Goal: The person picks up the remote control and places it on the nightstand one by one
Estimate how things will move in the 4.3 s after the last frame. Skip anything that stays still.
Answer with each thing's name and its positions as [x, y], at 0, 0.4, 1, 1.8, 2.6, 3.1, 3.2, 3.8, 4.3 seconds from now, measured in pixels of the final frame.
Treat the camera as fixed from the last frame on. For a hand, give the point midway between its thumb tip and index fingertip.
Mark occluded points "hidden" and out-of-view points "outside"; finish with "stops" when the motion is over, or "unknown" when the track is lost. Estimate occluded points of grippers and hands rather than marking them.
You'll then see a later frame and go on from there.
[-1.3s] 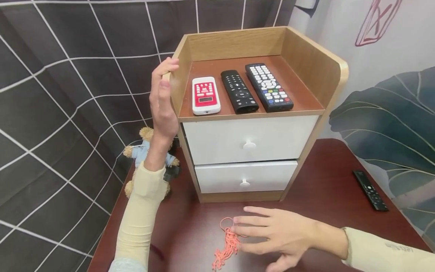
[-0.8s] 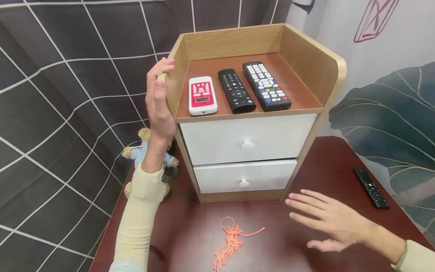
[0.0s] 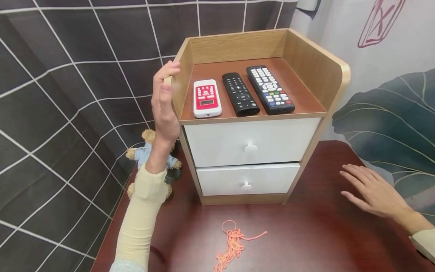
slim black remote control with green button: [375, 193] [375, 193] [372, 191] [362, 194] [301, 232] [260, 240] [256, 241] [228, 202] [240, 92]
right hand: [346, 184] [383, 167] [379, 194] [366, 198] [309, 238] [270, 243] [264, 243] [239, 199] [250, 97]

